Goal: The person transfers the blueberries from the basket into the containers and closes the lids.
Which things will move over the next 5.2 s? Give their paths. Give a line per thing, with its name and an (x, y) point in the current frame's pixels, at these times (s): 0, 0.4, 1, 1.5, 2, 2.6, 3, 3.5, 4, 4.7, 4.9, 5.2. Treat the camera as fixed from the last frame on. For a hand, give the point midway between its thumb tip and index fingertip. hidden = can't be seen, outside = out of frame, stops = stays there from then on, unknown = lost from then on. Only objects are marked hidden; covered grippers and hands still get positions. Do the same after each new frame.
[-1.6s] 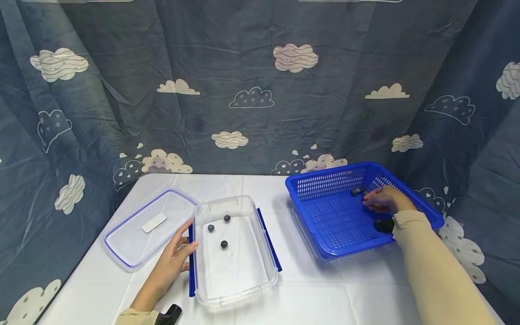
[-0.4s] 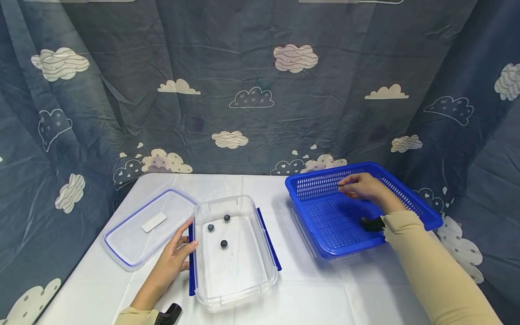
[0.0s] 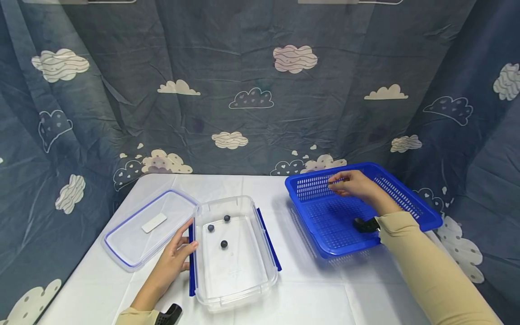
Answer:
blueberry: (331, 184) (321, 183) (299, 188) (284, 195) (266, 205) (241, 221) (233, 235) (244, 244) stops
right hand: (335, 185) (326, 184) (307, 189) (292, 196) (274, 206) (253, 220) (247, 219) (251, 216) (262, 208) (287, 191) (296, 185) (312, 176)

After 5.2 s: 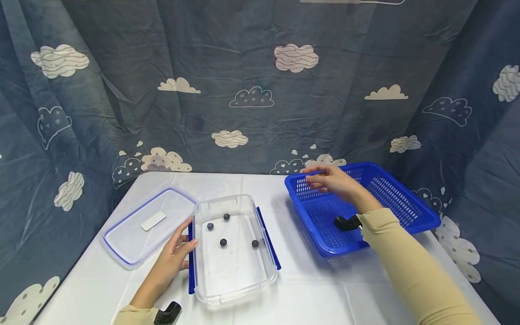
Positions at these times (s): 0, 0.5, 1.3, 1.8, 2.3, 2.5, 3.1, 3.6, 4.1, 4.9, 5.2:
blueberry: hidden hidden hidden (364, 197) (361, 199) (360, 200) (355, 197) (348, 190) (334, 182) (320, 181) (310, 182)
right hand: (312, 175) (340, 172) unknown

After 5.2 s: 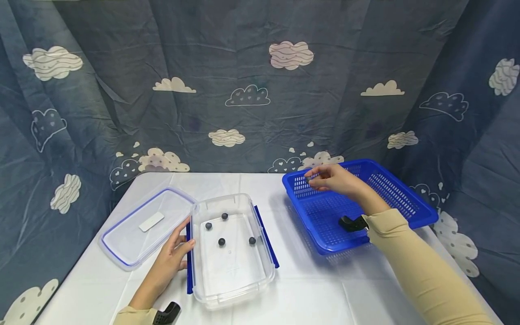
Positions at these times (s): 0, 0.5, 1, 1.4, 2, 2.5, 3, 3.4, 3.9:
blueberry: (307, 180) (292, 183) (275, 191) (259, 198) (240, 205) (227, 222) (237, 219) (245, 217) (245, 217)
right hand: (314, 181) (300, 185) (282, 192) (265, 199) (248, 205) (236, 208) (243, 206) (250, 201) (264, 194)

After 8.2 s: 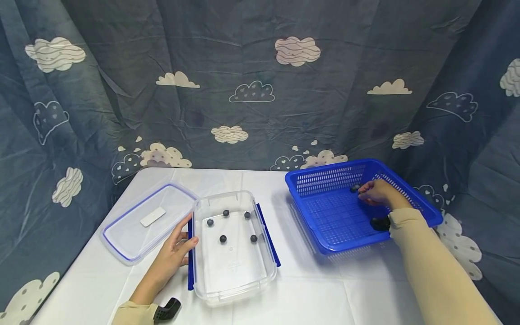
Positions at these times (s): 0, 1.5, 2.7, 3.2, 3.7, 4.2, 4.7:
blueberry: hidden (332, 182) (309, 182) (294, 189) (276, 198) (255, 213) (237, 222)

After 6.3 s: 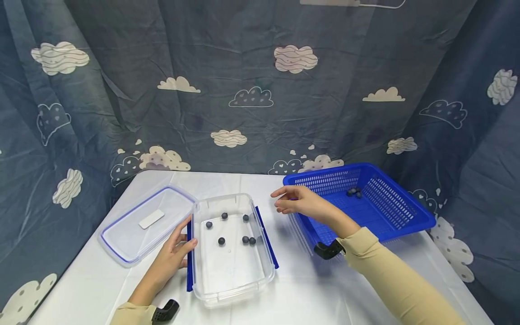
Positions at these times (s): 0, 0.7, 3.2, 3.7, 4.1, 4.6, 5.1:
right hand: (280, 200) (308, 181) unknown

